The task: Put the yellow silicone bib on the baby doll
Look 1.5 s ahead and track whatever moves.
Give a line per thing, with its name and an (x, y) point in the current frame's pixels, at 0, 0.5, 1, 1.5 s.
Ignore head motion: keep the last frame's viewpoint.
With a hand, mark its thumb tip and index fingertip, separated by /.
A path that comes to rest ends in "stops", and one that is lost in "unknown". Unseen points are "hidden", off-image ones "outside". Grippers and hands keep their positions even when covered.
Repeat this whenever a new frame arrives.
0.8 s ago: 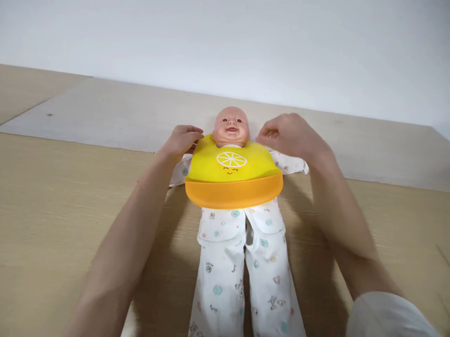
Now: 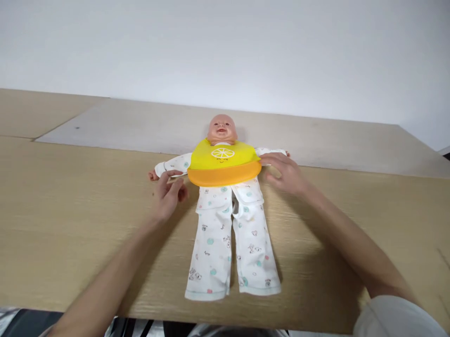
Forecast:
left hand: (185, 179)/(183, 176) (188, 174)/(192, 174) (192, 181)/(189, 186) (194, 203)/(193, 211)
right hand: (268, 172)/(258, 163) (261, 164)/(263, 145) (266, 182)/(265, 168) (264, 195)/(263, 197)

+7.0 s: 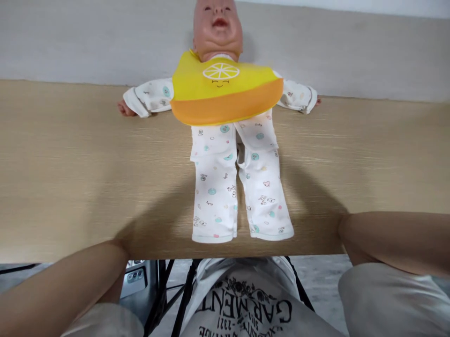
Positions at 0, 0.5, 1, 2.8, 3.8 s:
yellow silicone bib: (224, 88) (224, 88) (224, 88) (232, 106) (251, 201)
baby doll in white pajamas: (231, 126) (231, 126) (231, 126) (236, 147) (248, 226)

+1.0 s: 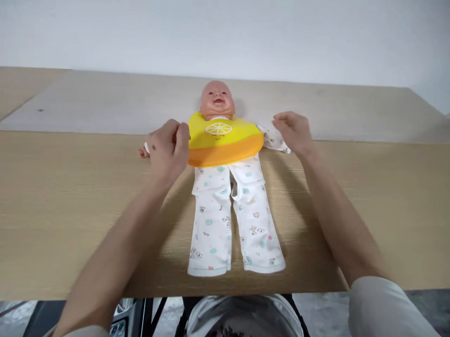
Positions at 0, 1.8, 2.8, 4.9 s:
yellow silicone bib: (221, 139) (229, 147) (245, 232) (254, 300)
baby doll in white pajamas: (226, 166) (233, 180) (243, 260) (244, 266)
left hand: (181, 134)/(186, 146) (203, 118)/(206, 110) (216, 173)/(222, 157) (240, 220)/(229, 206)
right hand: (274, 122)/(273, 121) (232, 112)/(230, 114) (248, 169)/(242, 159) unknown

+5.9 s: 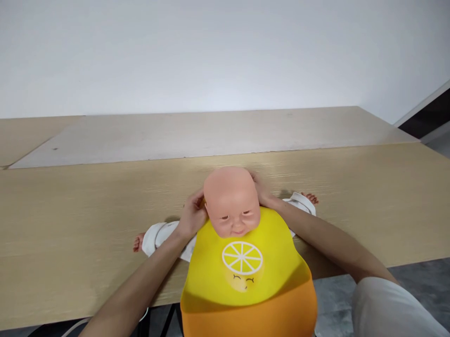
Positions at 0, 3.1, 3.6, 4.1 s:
yellow silicone bib: (245, 279) (354, 202) (354, 200) (364, 203)
baby doll in white pajamas: (239, 266) (240, 290) stops
right hand: (237, 178)/(237, 181) (398, 181)/(416, 172) (386, 168)/(387, 162) (304, 231)/(302, 233)

